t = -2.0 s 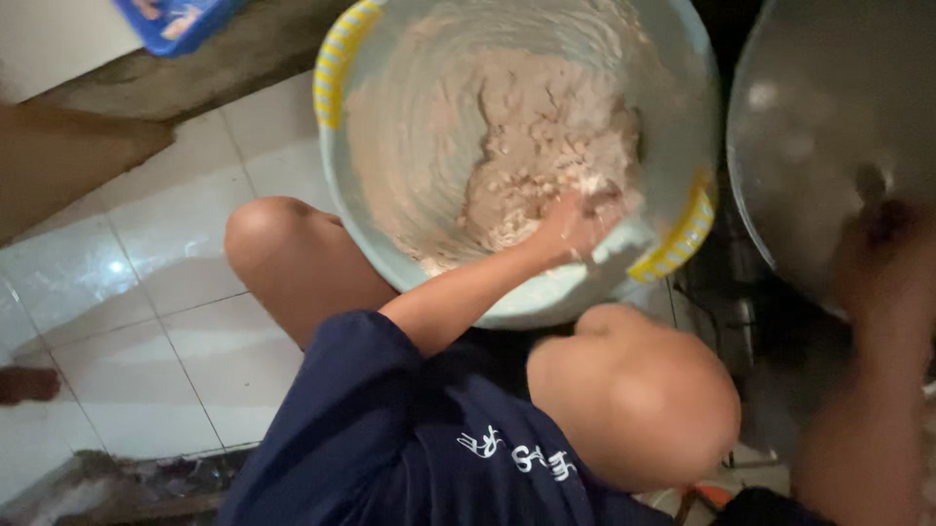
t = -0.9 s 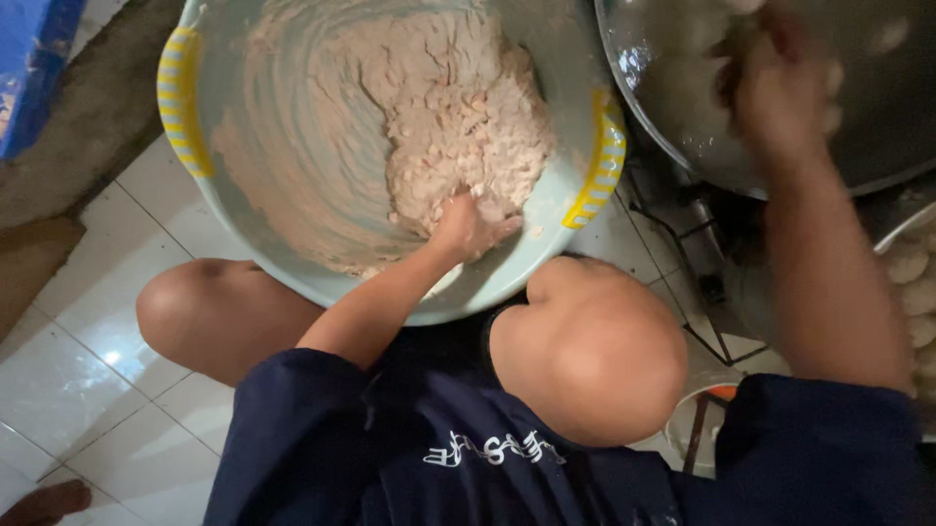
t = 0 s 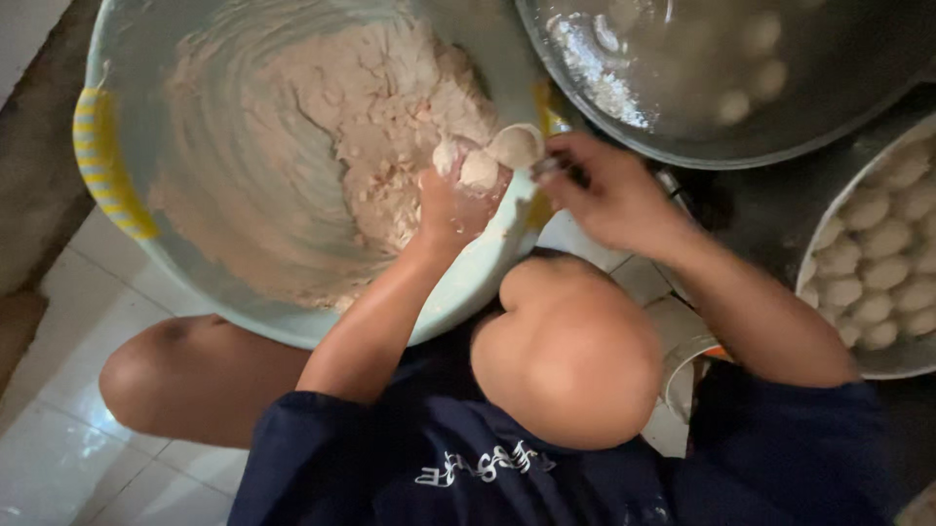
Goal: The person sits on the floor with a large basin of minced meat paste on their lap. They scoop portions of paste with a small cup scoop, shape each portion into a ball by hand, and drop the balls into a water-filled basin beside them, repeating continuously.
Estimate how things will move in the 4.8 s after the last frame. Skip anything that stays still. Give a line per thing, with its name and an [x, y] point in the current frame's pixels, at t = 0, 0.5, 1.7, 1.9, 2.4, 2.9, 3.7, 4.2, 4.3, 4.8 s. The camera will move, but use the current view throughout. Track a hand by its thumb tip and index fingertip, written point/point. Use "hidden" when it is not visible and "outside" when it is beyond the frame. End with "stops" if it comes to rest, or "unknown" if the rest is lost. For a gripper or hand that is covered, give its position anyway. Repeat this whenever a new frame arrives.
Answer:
small cup scoop: [519, 148] [534, 111] [521, 117] [503, 144] [493, 172] [544, 126] [497, 173] outside outside outside
meat paste ball: [478, 171] [531, 106] hidden hidden hidden hidden hidden hidden hidden hidden
meat paste ball: hidden hidden [463, 162] [470, 172] [486, 170] hidden hidden hidden hidden hidden
meat paste ball: hidden hidden hidden hidden hidden hidden [485, 180] outside outside outside
left hand: [508, 166]/[483, 155] [477, 187]/[452, 193] [491, 162]/[472, 157] [497, 165]/[474, 154] [485, 210]/[460, 204] [493, 198]/[469, 222] [499, 190]/[486, 178] [475, 214]/[459, 209] [470, 204]/[462, 202] [499, 212]/[481, 217]
right hand: [550, 179]/[543, 152] [569, 136]/[550, 112] [551, 144]/[553, 125] [531, 179]/[522, 134] [527, 186]/[499, 159] [568, 154]/[570, 128] [528, 199]/[515, 152] [663, 26]/[657, 19] outside [735, 20]/outside

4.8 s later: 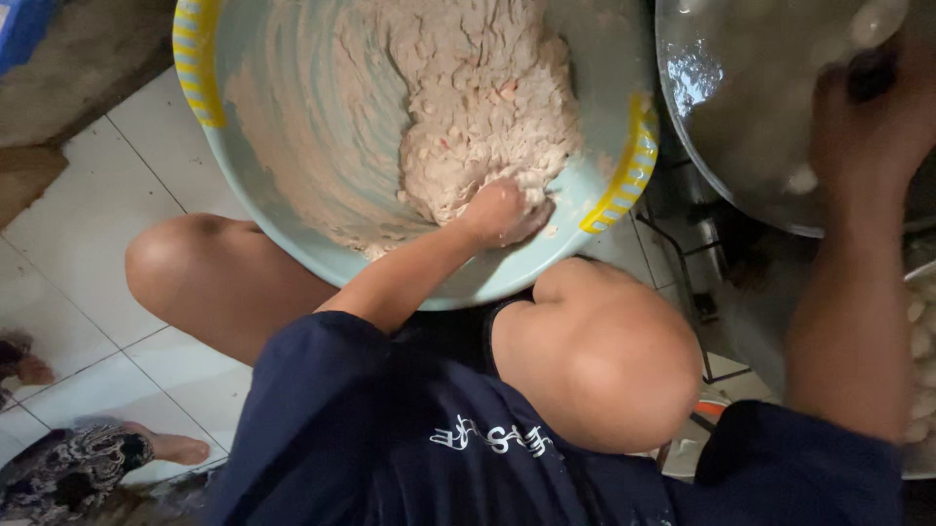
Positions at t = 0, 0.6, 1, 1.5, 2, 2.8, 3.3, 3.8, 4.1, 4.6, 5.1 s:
small cup scoop: [876, 28] [586, 169] [571, 180] [654, 133] [762, 73] [647, 40] [509, 148] [732, 78] [772, 115] [679, 123] [599, 152]
meat paste ball: hidden hidden hidden hidden [512, 143] [448, 114] [508, 139] hidden hidden hidden hidden
meat paste ball: hidden hidden hidden hidden hidden hidden hidden hidden hidden [543, 151] [554, 169]
left hand: [551, 207]/[531, 206] [565, 181]/[552, 161] [537, 207]/[519, 205] [511, 175]/[477, 175] [536, 150]/[521, 154] [482, 111]/[480, 113] [520, 158]/[506, 142] [519, 227]/[495, 232] [535, 198]/[521, 190] [572, 162]/[550, 152] [581, 168]/[561, 147]
right hand: [842, 94]/[859, 76] [602, 206]/[604, 159] [598, 200]/[582, 176] [882, 11]/[875, 10] [745, 127]/[776, 104] [649, 97]/[667, 74] [533, 170]/[517, 131] [713, 119]/[726, 99] [769, 146]/[799, 119] [687, 162]/[699, 144] [617, 194]/[623, 142]

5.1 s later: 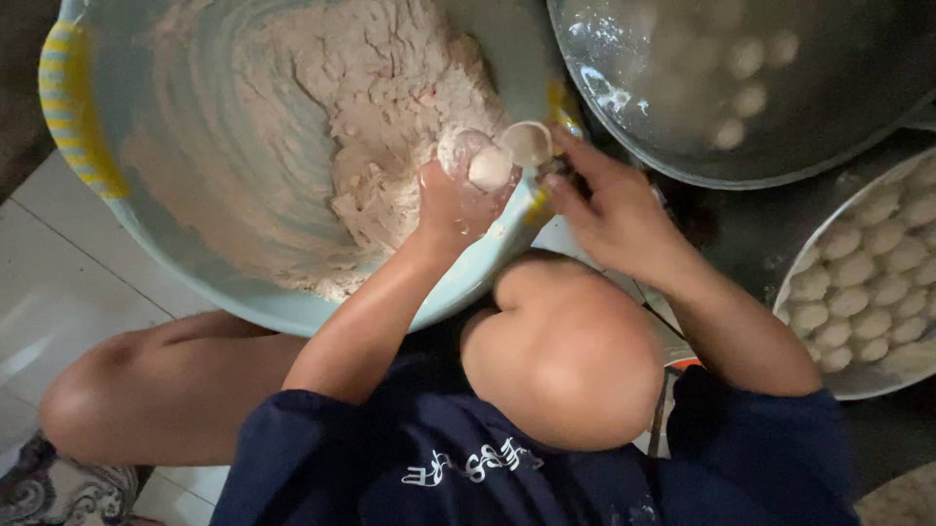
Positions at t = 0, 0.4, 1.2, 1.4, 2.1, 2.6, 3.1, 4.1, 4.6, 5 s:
small cup scoop: [526, 146] [510, 159] outside [673, 8] [487, 165] outside [598, 43] [487, 168] [581, 84] outside
meat paste ball: [490, 169] [508, 155] hidden hidden hidden hidden hidden hidden hidden hidden
meat paste ball: hidden hidden hidden hidden [474, 171] outside hidden hidden hidden hidden
left hand: [515, 164]/[492, 147] [509, 184]/[490, 174] [471, 177]/[470, 179] [476, 158]/[472, 156] [490, 172]/[480, 163] [382, 176]/[365, 200] [451, 157]/[441, 174] [492, 183]/[475, 177] [401, 136]/[383, 138] [436, 128]/[432, 147]
right hand: [553, 185]/[548, 132] [548, 177]/[525, 150] [728, 24]/[729, 18] [678, 85]/[687, 52] [515, 197]/[506, 144] [679, 20]/outside outside [522, 185]/[498, 165] outside [660, 75]/[679, 48]

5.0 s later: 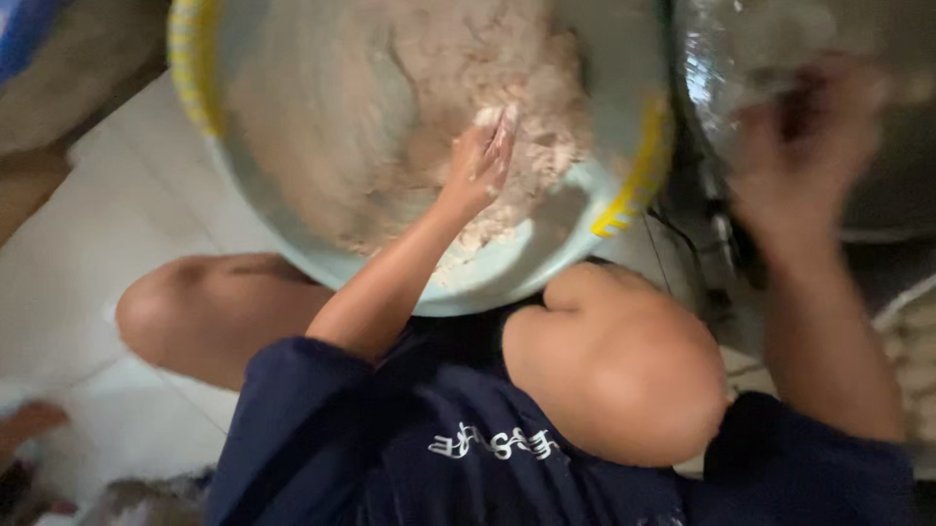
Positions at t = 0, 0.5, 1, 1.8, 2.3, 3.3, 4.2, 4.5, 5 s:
small cup scoop: [797, 37] [557, 164] [856, 2] [738, 127] [581, 173] [830, 119] [590, 161] [792, 25] [903, 26]
meat paste ball: hidden [550, 161] outside hidden hidden hidden hidden hidden hidden
meat paste ball: hidden hidden hidden [529, 149] [577, 170] hidden hidden hidden hidden
meat paste ball: hidden hidden hidden hidden hidden hidden [587, 156] [795, 18] hidden
left hand: [515, 123]/[506, 140] [557, 180]/[551, 165] [462, 145]/[450, 153] [551, 158]/[540, 153] [577, 193]/[564, 177] [548, 144]/[537, 139] [581, 187]/[567, 165] [525, 188]/[496, 173] [562, 161]/[560, 157]
right hand: [761, 110]/[789, 86] [580, 206]/[576, 141] [851, 34]/[847, 20] [735, 153]/[752, 126] [602, 204]/[590, 154] [807, 145]/[823, 127] [612, 193]/[590, 143] [790, 83]/[773, 75] [864, 87]/[898, 48]

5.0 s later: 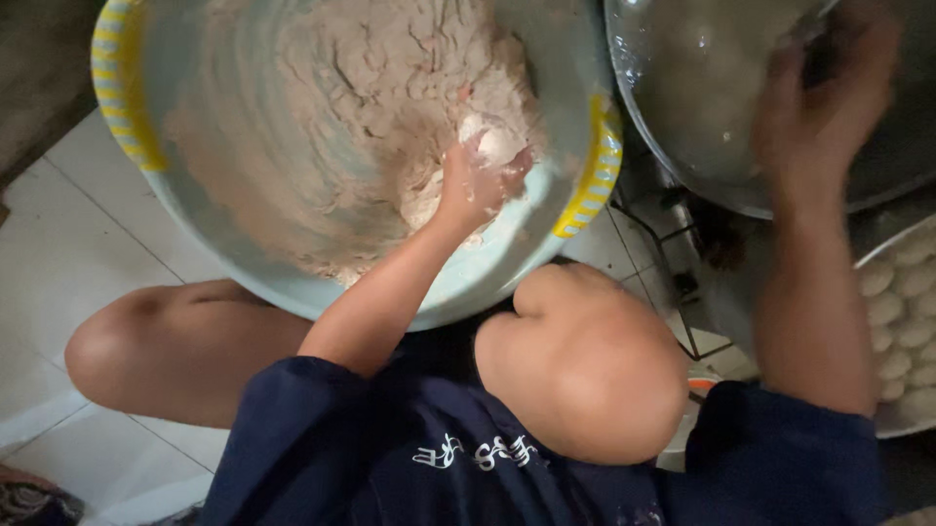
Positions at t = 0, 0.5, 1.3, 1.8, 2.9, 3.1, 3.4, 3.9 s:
small cup scoop: [819, 15] [562, 147] [533, 179] [585, 124] outside [854, 3] [657, 95] [534, 170]
meat paste ball: [497, 146] [507, 157] [518, 184] hidden hidden hidden hidden hidden
meat paste ball: hidden hidden hidden hidden hidden hidden [507, 157] [530, 165]
left hand: [515, 165]/[513, 160] [535, 161]/[520, 146] [475, 182]/[455, 172] [524, 150]/[513, 160] [520, 201]/[491, 192] [522, 178]/[492, 174] [536, 162]/[514, 157] [534, 193]/[520, 172]
right hand: [791, 75]/[816, 36] [587, 181]/[585, 146] [559, 197]/[556, 156] [602, 163]/[602, 143] outside [829, 27]/[846, 6] [662, 149]/[679, 122] [560, 198]/[540, 160]

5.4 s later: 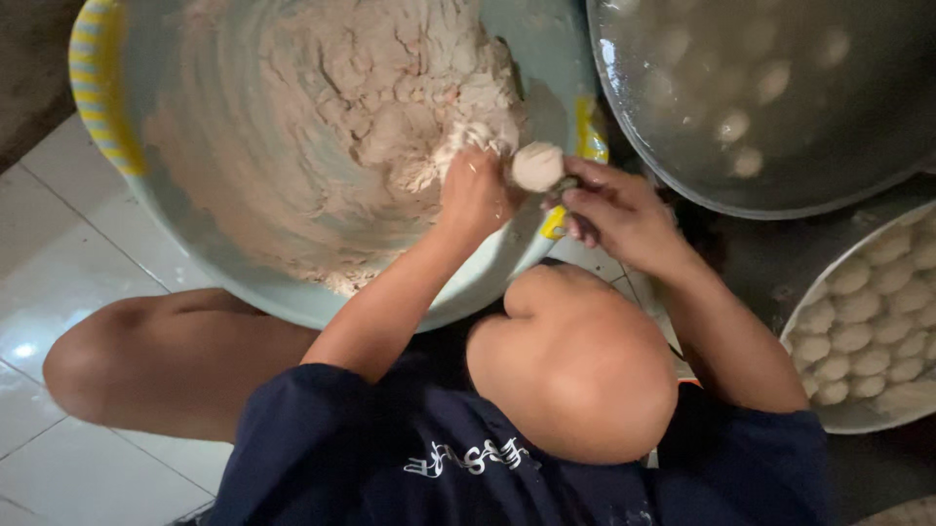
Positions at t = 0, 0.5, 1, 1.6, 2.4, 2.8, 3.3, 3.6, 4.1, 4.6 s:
small cup scoop: [540, 171] [769, 39] [592, 138] [551, 167] [765, 69] [611, 133] [538, 178] [594, 146] [750, 67] [546, 180]
meat paste ball: [537, 167] [736, 36] hidden hidden hidden hidden hidden hidden hidden hidden
meat paste ball: hidden hidden [503, 160] [548, 162] hidden hidden hidden hidden hidden hidden
meat paste ball: hidden hidden hidden hidden hidden hidden [532, 176] [592, 142] hidden hidden
left hand: [511, 193]/[497, 176] [488, 133]/[452, 141] [533, 165]/[507, 164] [494, 190]/[487, 181] [503, 146]/[499, 150] [544, 159]/[527, 157] [535, 186]/[526, 170] [483, 203]/[458, 189] [522, 186]/[524, 186] [540, 190]/[534, 176]
right hand: [572, 195]/[550, 173] [767, 69]/[786, 39] [615, 183]/[618, 152] [581, 192]/[559, 167] [741, 129]/[765, 104] [619, 175]/[626, 152] [562, 206]/[550, 161] [616, 174]/[607, 136] [743, 124]/[758, 106] [568, 206]/[553, 176]

